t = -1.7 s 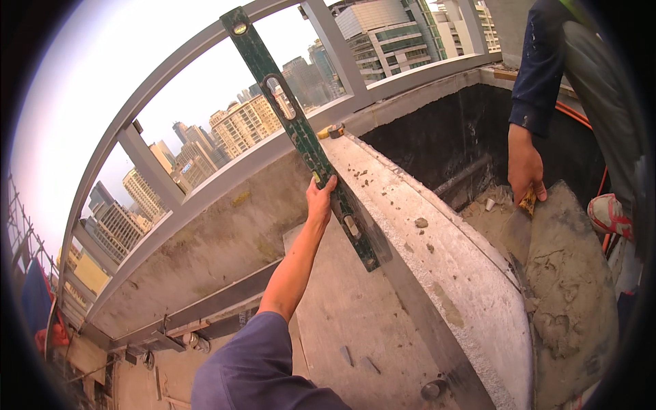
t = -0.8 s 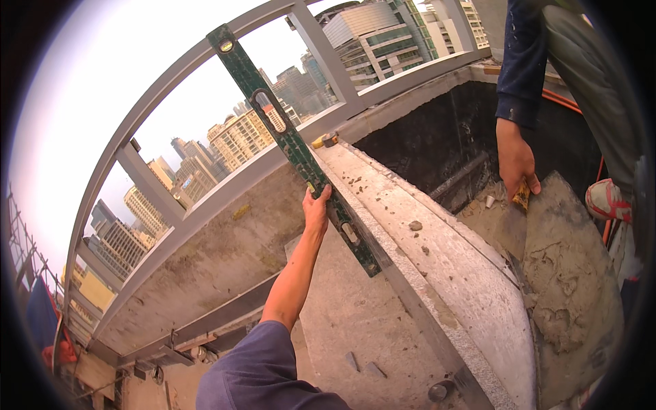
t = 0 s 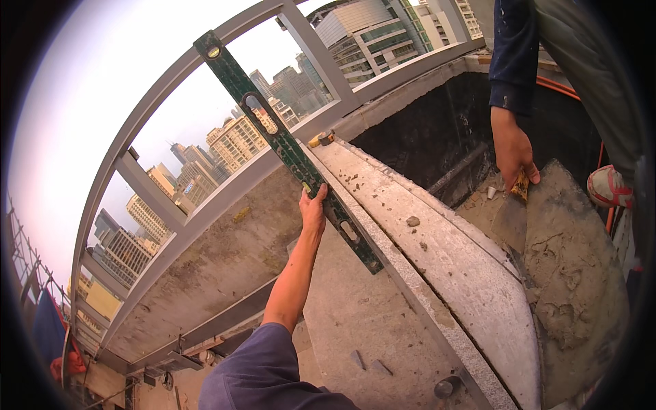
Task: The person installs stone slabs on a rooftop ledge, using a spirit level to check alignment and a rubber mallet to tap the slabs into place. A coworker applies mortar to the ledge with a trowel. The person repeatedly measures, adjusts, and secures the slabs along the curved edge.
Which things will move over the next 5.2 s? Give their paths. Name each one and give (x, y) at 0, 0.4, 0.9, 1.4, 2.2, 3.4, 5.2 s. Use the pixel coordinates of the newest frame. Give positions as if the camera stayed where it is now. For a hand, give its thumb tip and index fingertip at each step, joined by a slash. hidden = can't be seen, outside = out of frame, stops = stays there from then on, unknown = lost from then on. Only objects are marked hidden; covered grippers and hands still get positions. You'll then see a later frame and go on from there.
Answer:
green spirit level: (313, 182) (313, 183) (312, 182) (320, 178) (293, 220) (339, 359) (318, 326)
rubber mallet with wooden handle: (445, 391) (444, 391) (445, 395) (441, 404) stops
small gray stone wedge: (358, 360) (358, 360) (358, 360) (358, 360) (358, 360) (358, 360) (305, 145)
left hand: (324, 185)/(316, 178) (324, 185)/(314, 178) (325, 185)/(316, 177) (329, 182)/(324, 176) (296, 221)/(292, 213) (351, 368)/(346, 362) (308, 140)/(305, 138)
right hand: outside outside/(443, 409) outside outside (440, 283)/(453, 278) (430, 288)/(442, 292) unknown

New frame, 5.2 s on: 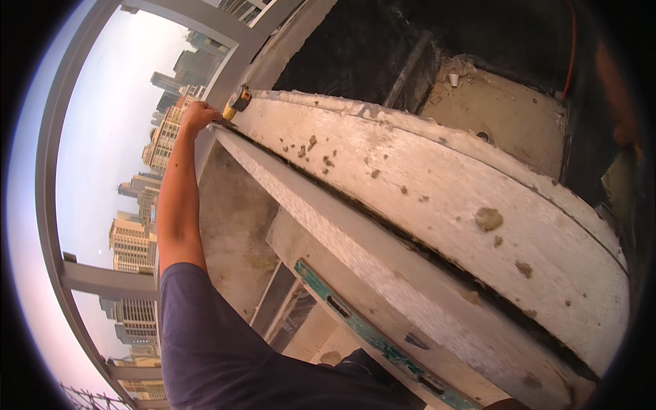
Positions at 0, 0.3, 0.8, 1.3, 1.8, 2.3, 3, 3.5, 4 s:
left hand: (219, 115)/(215, 115) (219, 121)/(216, 119) (228, 126)/(224, 122) (233, 120)/(231, 119) (238, 109)/(235, 108) (239, 106)/(233, 106) (238, 106)/(235, 107) (239, 108)/(234, 107) (241, 103)/(239, 104)

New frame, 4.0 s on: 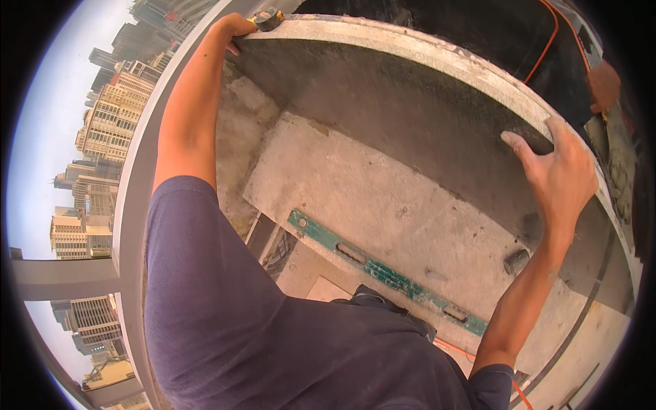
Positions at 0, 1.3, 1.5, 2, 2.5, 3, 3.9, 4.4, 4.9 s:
small gray stone wedge: (436, 274) (490, 249) (630, 232) (636, 233) (622, 235) hidden hidden hidden hidden
left hand: (256, 28)/(247, 32) (466, 251)/(471, 237) (604, 234)/(616, 210) (618, 242)/(621, 224) (604, 245)/(602, 233) (597, 212)/(593, 213) (593, 185)/(585, 179) (593, 187)/(587, 178) (458, 246)/(438, 240)

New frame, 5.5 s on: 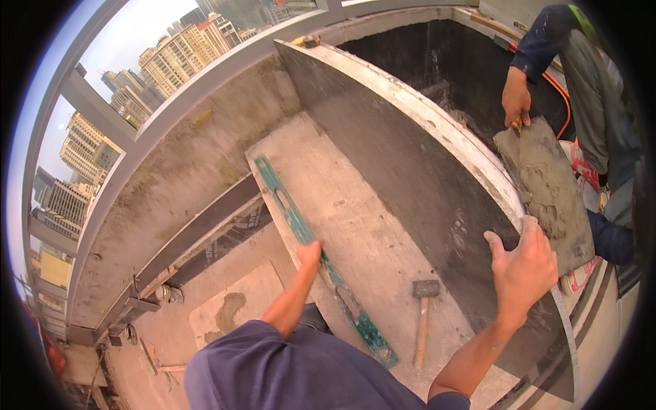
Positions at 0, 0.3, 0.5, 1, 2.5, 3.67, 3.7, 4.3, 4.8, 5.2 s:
green spirit level: (316, 252) (266, 166) (265, 108) (348, 85) (336, 84) stops
left hand: (319, 241)/(311, 244) (278, 153)/(258, 147) (271, 87)/(248, 81) (353, 85)/(330, 75) (344, 98)/(335, 94) (339, 102)/(331, 94) (339, 102)/(331, 95) (339, 100)/(330, 92) (340, 99)/(331, 92) (344, 100)/(335, 93)
right hand: (497, 240)/(526, 223) (496, 238)/(525, 221) (494, 238)/(522, 219) (489, 244)/(518, 221) (498, 227)/(514, 234) (516, 230)/(516, 223) (518, 230)/(516, 223) (526, 225)/(520, 215) (516, 225)/(519, 217) (466, 288)/(467, 284)

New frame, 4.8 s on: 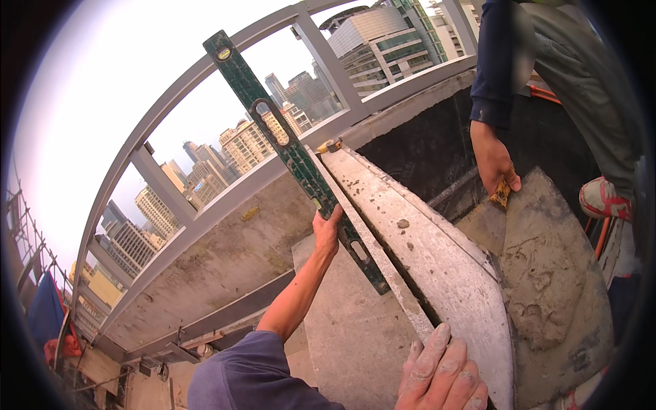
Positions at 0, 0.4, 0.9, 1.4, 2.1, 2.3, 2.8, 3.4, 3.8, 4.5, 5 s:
left hand: (339, 205)/(335, 198) (343, 206)/(339, 199) (344, 205)/(339, 198) (344, 205)/(340, 198) (343, 205)/(338, 197) (342, 206)/(338, 199) (338, 205)/(333, 198) (341, 206)/(338, 200) (342, 206)/(339, 200) (342, 206)/(339, 201) (358, 232)/(353, 226)
right hand: (445, 342)/(454, 331) (339, 398)/(343, 395) (363, 346)/(378, 364) (369, 331)/(381, 345) (357, 317)/(369, 328) (353, 324)/(362, 332) (342, 332)/(364, 342) (341, 331)/(361, 340) (344, 328)/(364, 339) (344, 329)/(364, 339) (364, 341)/(378, 349)

